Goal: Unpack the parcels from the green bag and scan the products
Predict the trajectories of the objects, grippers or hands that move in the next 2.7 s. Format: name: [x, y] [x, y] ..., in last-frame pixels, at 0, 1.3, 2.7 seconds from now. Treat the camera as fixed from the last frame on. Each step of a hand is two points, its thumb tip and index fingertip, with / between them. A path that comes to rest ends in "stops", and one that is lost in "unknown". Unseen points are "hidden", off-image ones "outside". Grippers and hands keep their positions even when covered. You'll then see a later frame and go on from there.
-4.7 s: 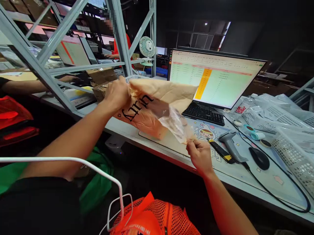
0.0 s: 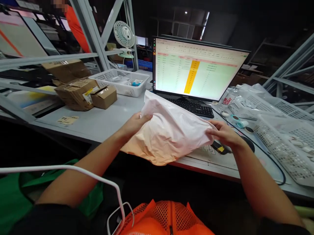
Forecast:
white and cream bagged product: [166, 131] [159, 138] [155, 136]
gray barcode scanner: hidden [220, 130] [225, 116]
left hand: [154, 113]/[153, 116] [194, 159]/[187, 142] [149, 136]/[147, 126]
right hand: [208, 128]/[201, 126] [218, 134]/[223, 133] [215, 115]/[217, 114]

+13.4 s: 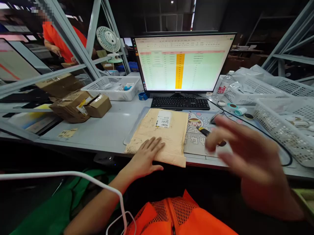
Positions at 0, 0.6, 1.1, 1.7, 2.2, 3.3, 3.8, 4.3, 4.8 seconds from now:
tan Sbeauty padded mailer: [160, 136] [155, 135] [153, 137] [153, 137] [153, 137] [133, 118] [132, 129] [129, 125] [117, 148]
black and yellow utility knife: [208, 134] [208, 134] [208, 134] [208, 134] [208, 134] [203, 133] [137, 113] [191, 94] [185, 145]
gray barcode scanner: [217, 120] [220, 120] [191, 109] [204, 114] [192, 138] stops
left hand: [161, 164]/[165, 144] [185, 169]/[181, 145] [184, 168]/[181, 147] [163, 177]/[171, 146] [155, 157]/[164, 143] [103, 118]/[105, 116] [128, 104]/[120, 100] [112, 114]/[108, 112] [107, 124]/[108, 111]
right hand: [220, 144]/[212, 128] [217, 125]/[223, 124] [197, 120]/[198, 118] [211, 122]/[213, 120] [204, 105]/[203, 102] [204, 135]/[205, 129] [173, 109]/[166, 100] [196, 98]/[196, 92] [192, 127]/[192, 122]

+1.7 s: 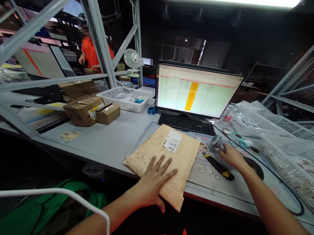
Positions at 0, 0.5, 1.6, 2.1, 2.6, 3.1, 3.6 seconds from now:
tan Sbeauty padded mailer: [164, 162] [164, 162] [150, 137] [154, 153] [157, 150] [139, 173] [135, 215]
black and yellow utility knife: [219, 166] [219, 166] [212, 161] [195, 154] [217, 127] [204, 177] [204, 177]
gray barcode scanner: [219, 144] [216, 173] stops
left hand: [164, 209]/[176, 171] [157, 180]/[169, 165] [119, 131]/[119, 128] [151, 123]/[143, 118] [135, 131]/[130, 128] [127, 141]/[128, 126] [142, 156]/[136, 163]
right hand: [218, 150]/[220, 148] [211, 131]/[210, 127] [211, 162]/[211, 155] [195, 137]/[187, 125] [210, 125]/[209, 119] [202, 153]/[201, 147] [136, 177]/[134, 168]

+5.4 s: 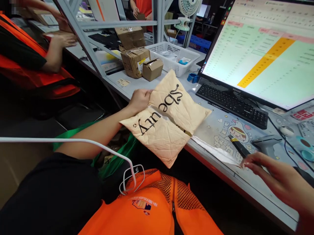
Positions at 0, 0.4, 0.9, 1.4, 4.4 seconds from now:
tan Sbeauty padded mailer: hidden [178, 126] [174, 129] [174, 123] outside
right hand: [246, 169]/[242, 166] [188, 121]/[179, 113] [183, 114]/[179, 109] [176, 127]/[173, 122] outside

